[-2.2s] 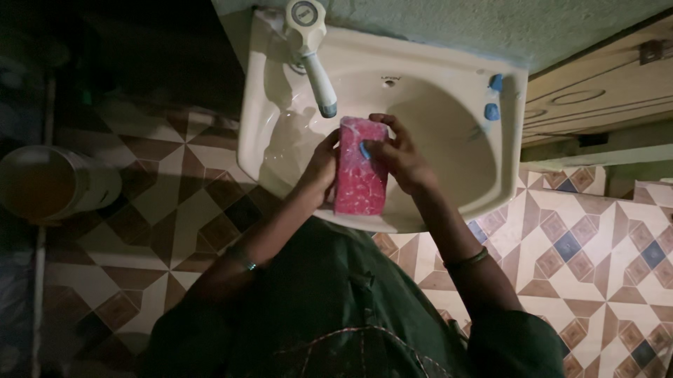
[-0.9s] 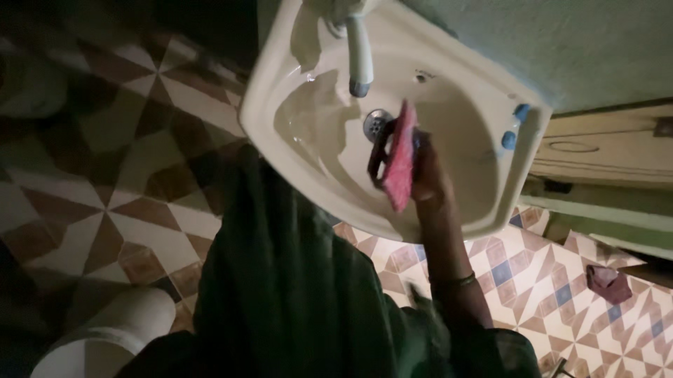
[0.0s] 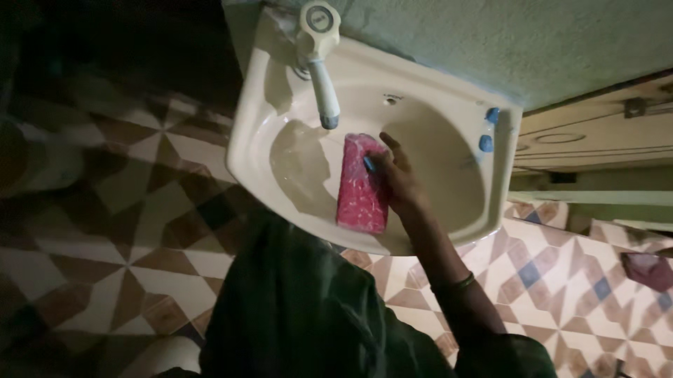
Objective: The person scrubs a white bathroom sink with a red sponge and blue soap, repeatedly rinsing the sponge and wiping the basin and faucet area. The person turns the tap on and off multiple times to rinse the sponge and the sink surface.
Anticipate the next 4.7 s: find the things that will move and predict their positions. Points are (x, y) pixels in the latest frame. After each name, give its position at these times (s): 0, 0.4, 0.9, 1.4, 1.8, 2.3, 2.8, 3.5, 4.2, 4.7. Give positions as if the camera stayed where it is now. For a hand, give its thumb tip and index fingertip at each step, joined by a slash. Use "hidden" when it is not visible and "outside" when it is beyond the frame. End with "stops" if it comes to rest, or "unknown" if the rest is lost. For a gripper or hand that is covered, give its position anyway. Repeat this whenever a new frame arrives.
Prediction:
red scrub sponge with handle: (363, 184) (364, 161) (358, 156) (354, 161) (356, 167) (356, 167) (355, 172) (358, 173) stops
flat blue soap piece: (369, 164) (371, 140) hidden hidden hidden hidden hidden hidden hidden (369, 157)
left hand: (299, 324)/(309, 276) (339, 188)/(330, 156) (353, 117)/(379, 133) (351, 137)/(370, 146) (354, 142)/(372, 150) (356, 143)/(371, 149) (359, 150)/(371, 150) (361, 149)/(377, 153) (360, 153)/(375, 154) (360, 155)/(373, 162)
right hand: (383, 151)/(382, 136) (378, 131)/(395, 102) (378, 148)/(374, 132) (376, 164)/(370, 145) (379, 158)/(382, 145) (379, 166)/(377, 155) (386, 150)/(387, 137) (394, 154)/(394, 139) (392, 163)/(390, 146) (486, 143)/(488, 134)

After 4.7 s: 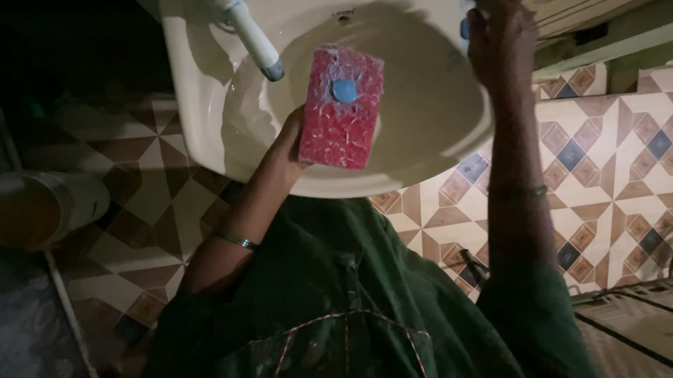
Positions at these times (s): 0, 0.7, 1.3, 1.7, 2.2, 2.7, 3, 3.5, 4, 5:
red scrub sponge with handle: (342, 108) (341, 105) (343, 100) (344, 99) (339, 102) (335, 106) (331, 103) (329, 101) (330, 101) (334, 106)
flat blue soap piece: (344, 90) (344, 85) (344, 78) (346, 79) (341, 82) (337, 86) (331, 84) (328, 81) (330, 82) hidden
small blue soap lump: hidden outside outside (460, 14) (435, 45) (411, 74) (380, 106) (385, 86) (391, 58) hidden
left hand: (332, 92)/(352, 93) (322, 84)/(340, 88) (319, 89)/(333, 90) (319, 88)/(333, 93) (317, 90)/(331, 91) (314, 90)/(330, 92) (308, 92)/(322, 92) (305, 92)/(319, 89) (306, 94)/(321, 93) (318, 98)/(336, 96)
right hand: (475, 10)/outside (467, 5)/outside (473, 13)/outside outside/(481, 0) (481, 2)/outside (405, 75)/(396, 65) (400, 93)/(387, 88) (379, 119)/(380, 108) (389, 54)/(385, 44) (332, 96)/(320, 76)

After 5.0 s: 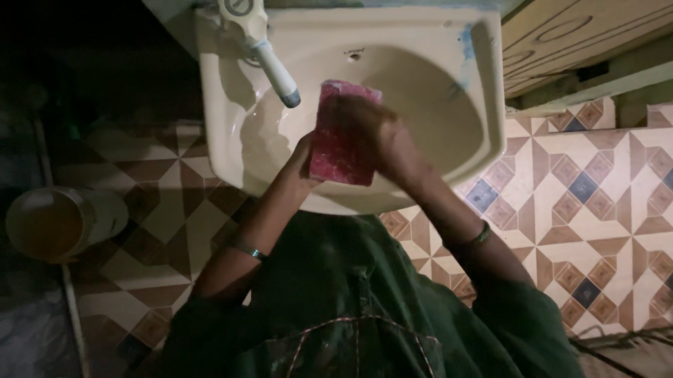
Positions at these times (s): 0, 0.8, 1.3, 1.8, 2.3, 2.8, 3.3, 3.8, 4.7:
small blue soap lump: hidden hidden hidden hidden hidden (370, 121) (470, 37) (369, 85) hidden
left hand: (331, 126)/(347, 124) (335, 118)/(356, 120) (334, 121)/(355, 122) (331, 113)/(359, 119) (335, 120)/(355, 122) (344, 118)/(360, 121) (310, 136)/(332, 131) (329, 129)/(343, 130) (325, 127)/(352, 136)
right hand: (345, 122)/(334, 105) (334, 143)/(323, 127) (351, 122)/(341, 104) (349, 139)/(336, 115) (357, 127)/(344, 105) (364, 124)/(358, 112) (456, 38)/(456, 30) (357, 96)/(350, 82) (331, 154)/(313, 138)

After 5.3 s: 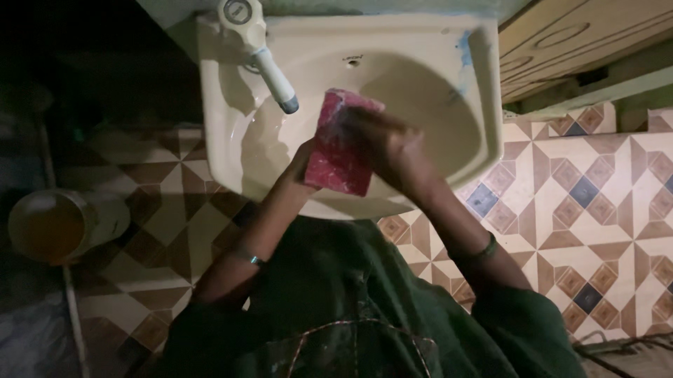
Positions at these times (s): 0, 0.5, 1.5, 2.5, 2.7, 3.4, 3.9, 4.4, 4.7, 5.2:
red scrub sponge with handle: (344, 143) (346, 140) (450, 97) (450, 72) (424, 79) (449, 76) (434, 68) (426, 88) (486, 100) (447, 120)
small blue soap lump: hidden (402, 120) (378, 153) stops
left hand: (337, 128)/(353, 127) (328, 132)/(340, 135) (365, 134)/(368, 106) (294, 131)/(300, 120) (291, 126)/(285, 110) (288, 120)/(270, 101) (290, 119)/(267, 98) (289, 117)/(271, 99) (291, 121)/(274, 102) (292, 126)/(274, 105)
right hand: (349, 137)/(340, 121) (406, 126)/(396, 119) (458, 74)/(460, 52) (442, 61)/(450, 43) (419, 71)/(427, 53) (423, 94)/(428, 80) (393, 99)/(395, 91) (398, 103)/(393, 91) (495, 62)/(501, 59) (419, 132)/(418, 122)

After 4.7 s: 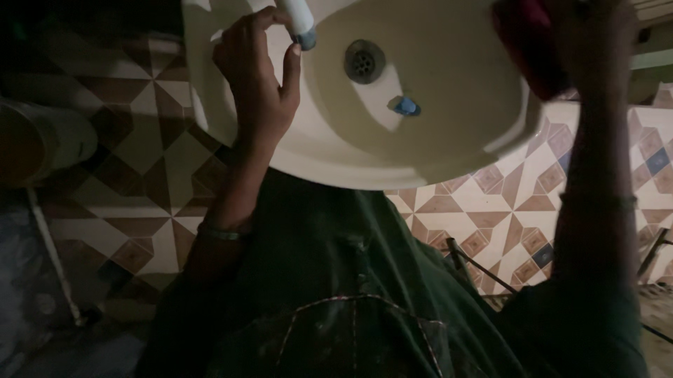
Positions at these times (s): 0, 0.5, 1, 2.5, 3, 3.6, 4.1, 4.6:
red scrub sponge with handle: (531, 47) (490, 69) (371, 59) (348, 103) (333, 107) (315, 96) (316, 106) (321, 118)
left hand: (298, 48)/(279, 17) (300, 56)/(279, 22) (281, 99)/(277, 83) (281, 101)/(283, 68) (280, 116)/(283, 101) (298, 92)/(299, 67) (278, 77)/(286, 52) (303, 91)/(302, 62)
right hand: outside (451, 80)/(453, 67) (358, 27)/(354, 8) (335, 85)/(331, 74) (324, 85)/(320, 76) (297, 79)/(289, 64) (298, 88)/(292, 73) (301, 95)/(287, 84)

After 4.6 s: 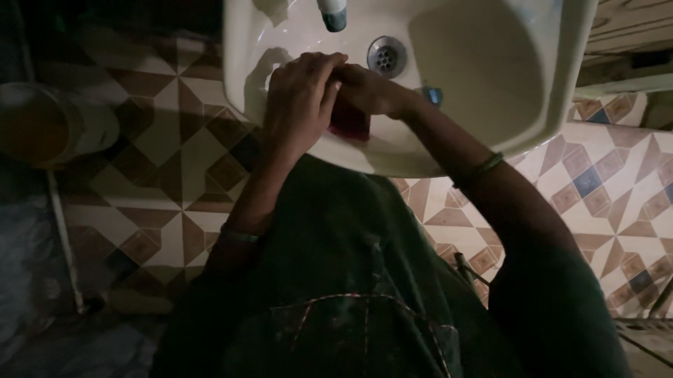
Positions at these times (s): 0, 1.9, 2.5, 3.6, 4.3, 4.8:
red scrub sponge with handle: (347, 113) (350, 98) (432, 97) (428, 117) (416, 105) (442, 94)
small blue soap lump: (432, 96) hidden (535, 7) stops
left hand: (336, 83)/(338, 56) (327, 92)/(337, 63) (335, 98)/(343, 60) (305, 76)/(303, 61) stops

